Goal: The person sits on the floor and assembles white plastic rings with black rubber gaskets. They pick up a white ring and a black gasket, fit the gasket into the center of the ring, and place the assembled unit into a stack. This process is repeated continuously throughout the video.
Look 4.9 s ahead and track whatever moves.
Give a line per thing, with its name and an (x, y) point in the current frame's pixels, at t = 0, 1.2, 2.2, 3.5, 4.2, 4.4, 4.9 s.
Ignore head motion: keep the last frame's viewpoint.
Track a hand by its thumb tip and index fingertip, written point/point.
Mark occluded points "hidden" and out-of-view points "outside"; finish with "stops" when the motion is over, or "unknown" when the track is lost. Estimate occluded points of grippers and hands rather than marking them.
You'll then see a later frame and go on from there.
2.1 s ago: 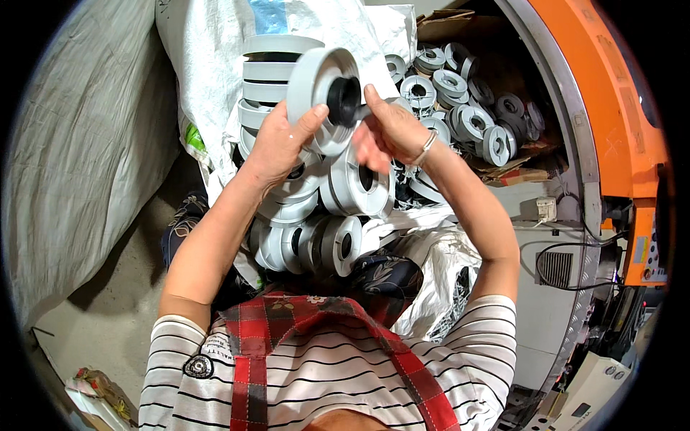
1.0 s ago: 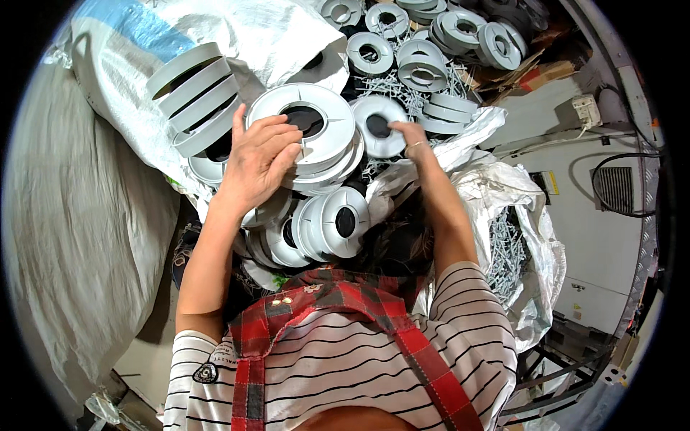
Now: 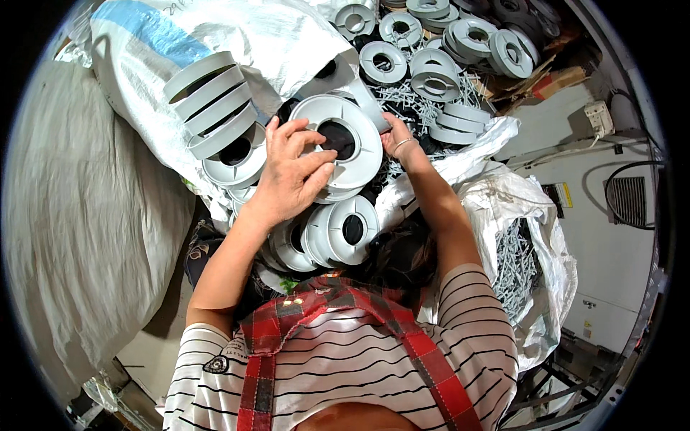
white plastic ring with black gasket: (368, 105) (402, 118) hidden hidden hidden hidden hidden
stack of white plastic rings: (336, 172) (363, 154) (389, 146) hidden hidden hidden hidden
large beige bulk bag: (92, 221) (92, 221) (92, 221) hidden (25, 292) (27, 289) (53, 257)
left hand: (325, 168)/(331, 158) (316, 167)/(305, 172) (349, 136)/(320, 132) unknown
right hand: (380, 112)/(374, 118) (405, 139)/(422, 123) (434, 147)/(444, 143) unknown

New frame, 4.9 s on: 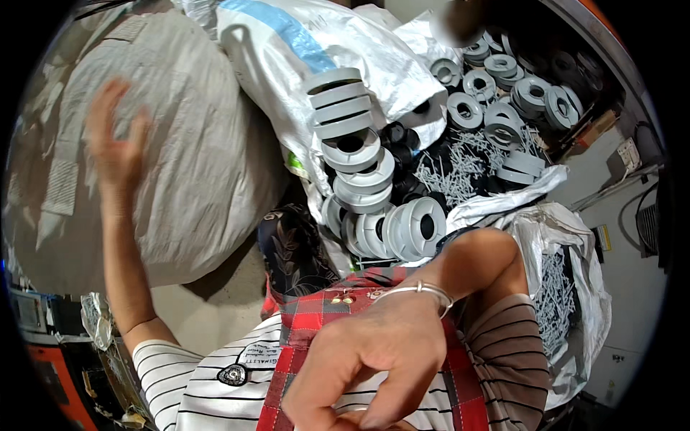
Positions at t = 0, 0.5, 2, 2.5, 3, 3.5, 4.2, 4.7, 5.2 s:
long stack of white plastic rings: (348, 138) (334, 142) (422, 107) hidden hidden hidden hidden hidden hidden
short stack of white plastic rings: (388, 231) (388, 231) (388, 231) (388, 231) (388, 231) (370, 227) (384, 232) hidden hidden
left hand: (122, 116)/(110, 89) (336, 171)/(334, 189) (372, 139)/(361, 126) unknown
right hand: outside (297, 75)/(302, 46) (463, 130)/(488, 106) unknown

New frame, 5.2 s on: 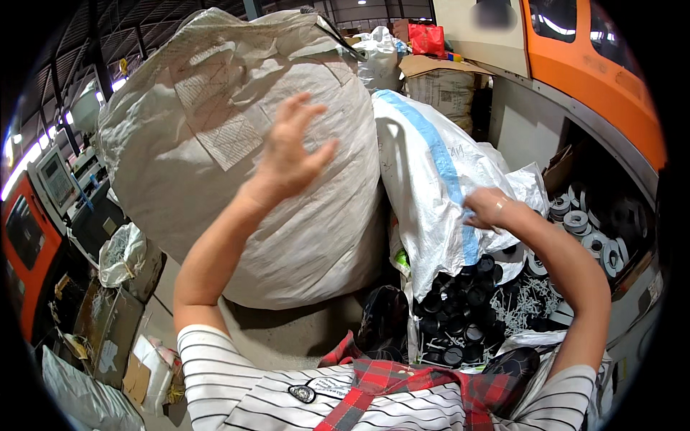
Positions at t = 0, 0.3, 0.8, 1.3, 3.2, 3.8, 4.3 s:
bunch of loose white plastic rings: (596, 248) (596, 248) (596, 248) (596, 246) (572, 253) (489, 324) (489, 324)
white plastic ring: hidden hidden (578, 219) (578, 219) (578, 219) (575, 218) (588, 249)
left hand: (330, 137)/(323, 107) (439, 206)/(445, 180) (471, 286)/(471, 278) (463, 286)/(463, 278) (469, 284)/(468, 278) (463, 284)/(463, 278) (474, 286)/(474, 279)
right hand: (467, 221)/(470, 206) (552, 231)/(557, 224) (601, 275)/(607, 279) (579, 255)/(590, 250) (567, 269)/(562, 247) (574, 231)/(575, 218) (573, 268)/(582, 264)

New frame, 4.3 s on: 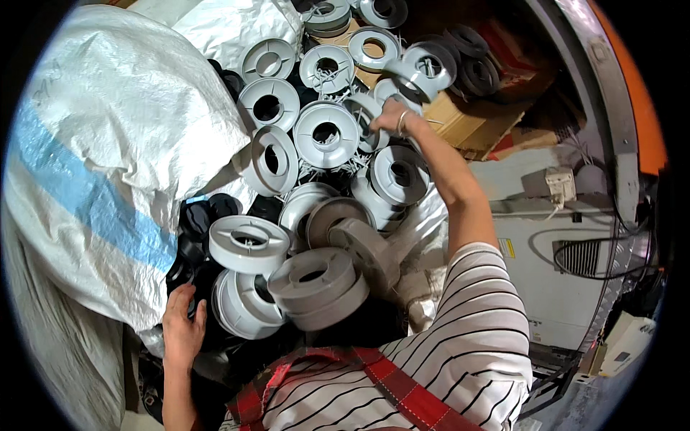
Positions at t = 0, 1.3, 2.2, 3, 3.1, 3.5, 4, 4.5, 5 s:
white sack with blue stripe: (124, 151) (43, 299) (98, 296) (99, 342) stops
white plastic ring: hidden hidden hidden (215, 336) (177, 317) (158, 322) (191, 349) (194, 356) (176, 343)
black rubber gasket: hidden hidden hidden hidden hidden (189, 271) (202, 341) (207, 346) (189, 346)
left hand: (199, 304)/(192, 289) (91, 335)/(56, 332) (139, 310)/(107, 295) (175, 350)/(182, 333) (151, 335)/(157, 324) (143, 330)/(151, 321) (162, 365)/(183, 349) (168, 373)/(187, 355) (179, 372)/(181, 351)
right hand: (375, 127)/(392, 111) (90, 206)/(95, 180) (186, 266)/(163, 223) (228, 336)/(212, 317) (195, 286)/(197, 269) (191, 293)/(190, 283) (213, 367)/(183, 340) (220, 368)/(183, 354) (196, 353)/(207, 339)

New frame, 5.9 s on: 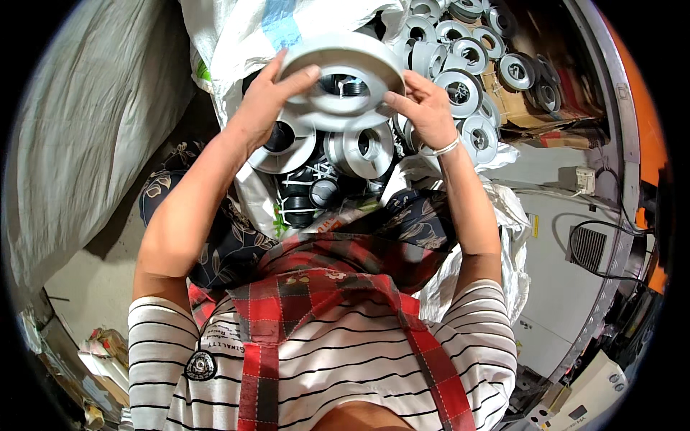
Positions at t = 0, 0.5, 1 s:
white plastic ring: (341, 82) (273, 74) (321, 97)
black rubber gasket: hidden (369, 79) (341, 94)
left hand: (307, 70)/(297, 65) (277, 65)/(275, 68) (315, 80)/(326, 89)
right hand: (388, 93)/(386, 76) (354, 101)/(362, 84) (332, 100)/(354, 82)

